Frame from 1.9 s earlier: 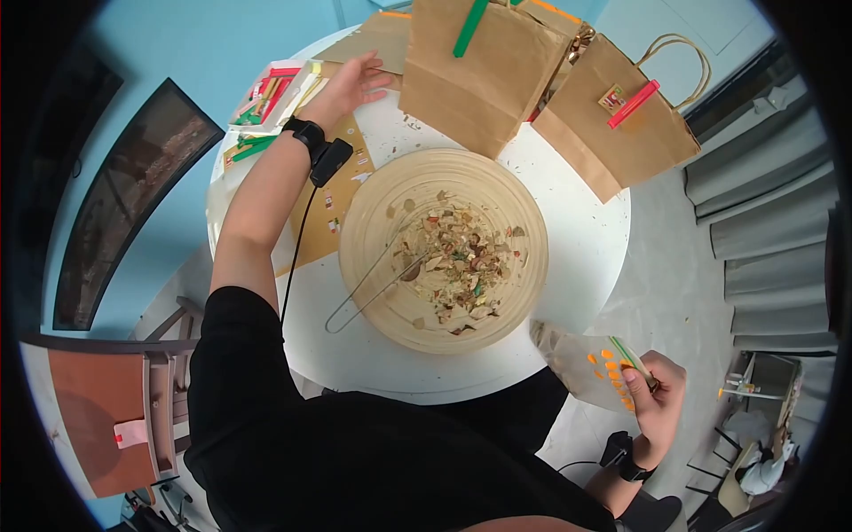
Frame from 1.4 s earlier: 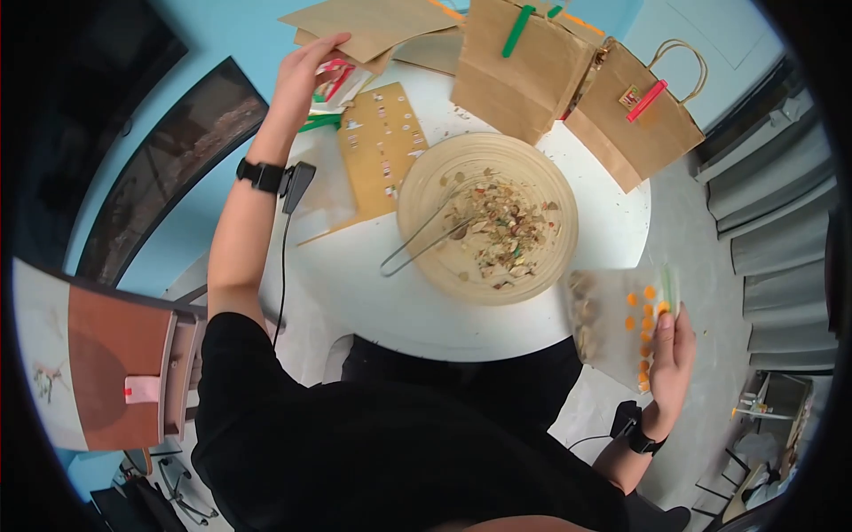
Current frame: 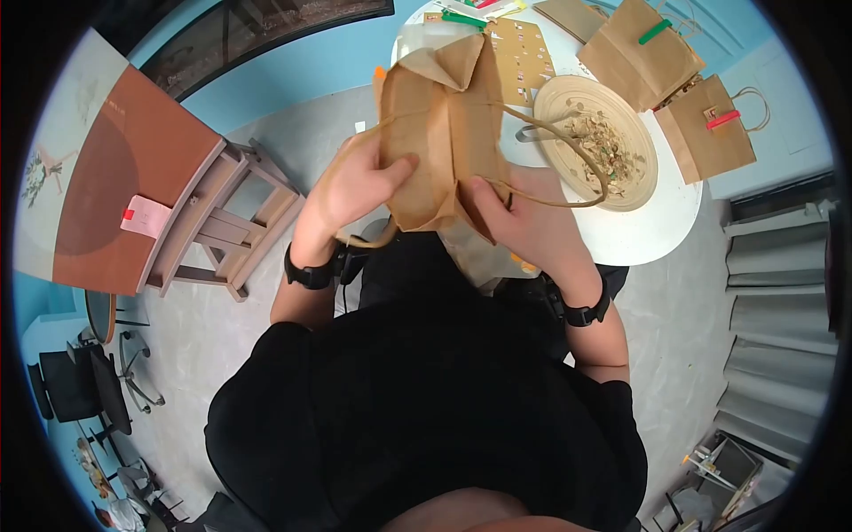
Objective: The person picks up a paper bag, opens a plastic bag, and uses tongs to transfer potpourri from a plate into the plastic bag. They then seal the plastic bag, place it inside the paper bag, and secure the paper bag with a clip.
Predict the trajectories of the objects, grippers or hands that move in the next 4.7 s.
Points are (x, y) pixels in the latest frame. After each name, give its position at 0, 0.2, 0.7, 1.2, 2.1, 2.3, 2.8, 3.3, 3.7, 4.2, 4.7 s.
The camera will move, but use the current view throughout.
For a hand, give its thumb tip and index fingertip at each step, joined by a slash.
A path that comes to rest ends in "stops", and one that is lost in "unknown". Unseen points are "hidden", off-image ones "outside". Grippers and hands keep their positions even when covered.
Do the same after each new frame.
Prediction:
brown paper bag with orange rim: (439, 133) (415, 137) (411, 145) (389, 159) (445, 167) (435, 168) (423, 166) (447, 155) (437, 161) (450, 197) (434, 182)
orange-dotted plastic zip bag of potpourri: (486, 259) (511, 247) (507, 255) (505, 258) (662, 177) (637, 154) (469, 146) (449, 187) (449, 168) (457, 189) (449, 192)
left hand: (399, 161)/(404, 147) (331, 158)/(340, 150) (313, 155)/(322, 159) (299, 169)/(298, 172) (400, 162)/(411, 162) (404, 141)/(410, 161) (408, 125)/(408, 173) (416, 131)/(411, 179) (391, 120)/(392, 164) (410, 135)/(403, 170) (378, 130)/(385, 163)
right hand: (485, 185)/(489, 182) (521, 178)/(529, 186) (509, 195)/(521, 205) (489, 192)/(502, 202) (699, 181)/(720, 187) (693, 123)/(717, 135) (503, 162)/(500, 149) (446, 167)/(436, 148) (475, 170)/(484, 138) (509, 161)/(490, 127) (523, 123)/(515, 150)

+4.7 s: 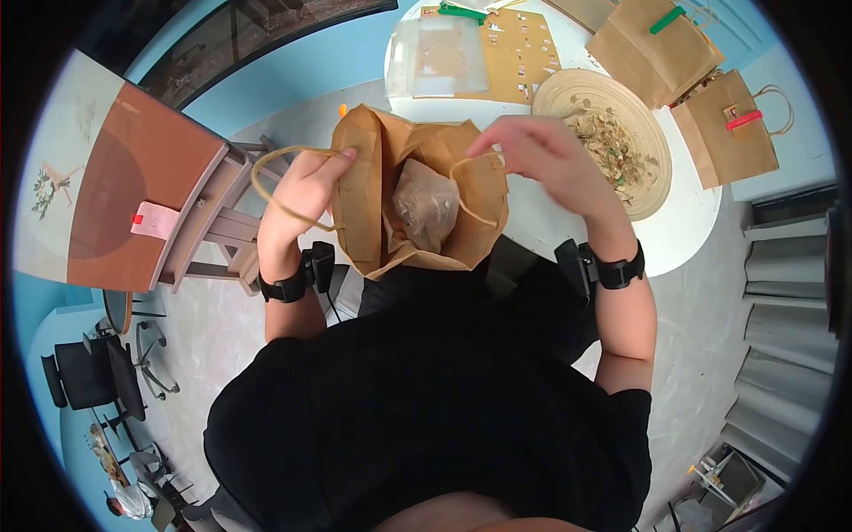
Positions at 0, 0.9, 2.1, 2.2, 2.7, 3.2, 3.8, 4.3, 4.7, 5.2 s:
brown paper bag with orange rim: (415, 193) (421, 185) (407, 144) (406, 144) (434, 164) (482, 247) (488, 294) (463, 250) (444, 220) (367, 170)
orange-dotted plastic zip bag of potpourri: (426, 206) hidden (410, 154) (408, 170) (444, 181) hidden hidden hidden hidden hidden
left hand: (348, 145)/(359, 177) (370, 152)/(365, 192) (327, 127)/(349, 142) (326, 123)/(350, 139) (334, 151)/(355, 154) (439, 236)/(458, 196) (408, 197)/(408, 186) (378, 156)/(378, 139) (377, 166)/(385, 166) (306, 148)/(313, 151)
right hand: (489, 136)/(489, 163) (415, 216)/(430, 217) (508, 145)/(515, 152) (530, 149)/(537, 151) (652, 150)/(628, 137) (530, 239)/(537, 210) (590, 264)/(575, 254) (568, 208)/(564, 233) (544, 125)/(526, 141) (479, 14)/(479, 10)

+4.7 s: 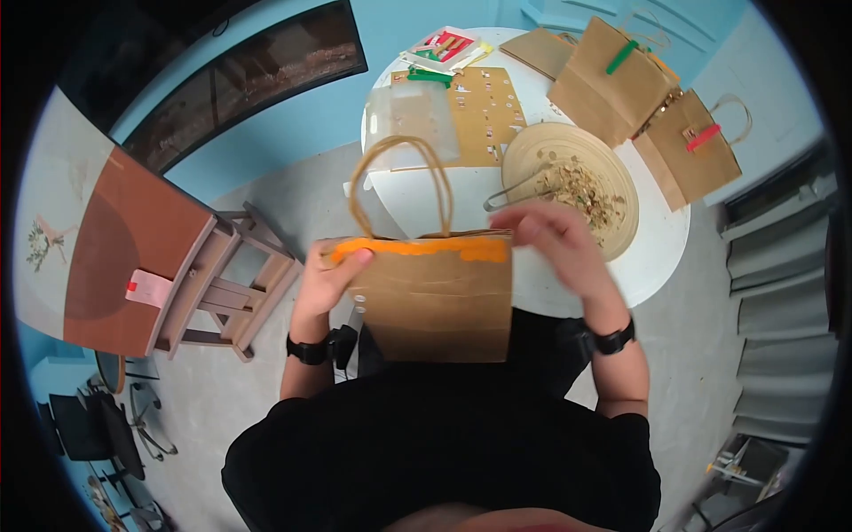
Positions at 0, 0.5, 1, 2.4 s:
brown paper bag with orange rim: (433, 295) (358, 253) (331, 222) (396, 265)
green sealing clip: (429, 76) (424, 76) (398, 41) (384, 224)
left hand: (368, 252)/(374, 249) (299, 234)/(305, 236) (287, 203)/(291, 206) (322, 215)/(327, 204)
right hand: (515, 206)/(500, 220) (446, 77)/(445, 73) (425, 51)/(431, 43) (400, 233)/(413, 204)

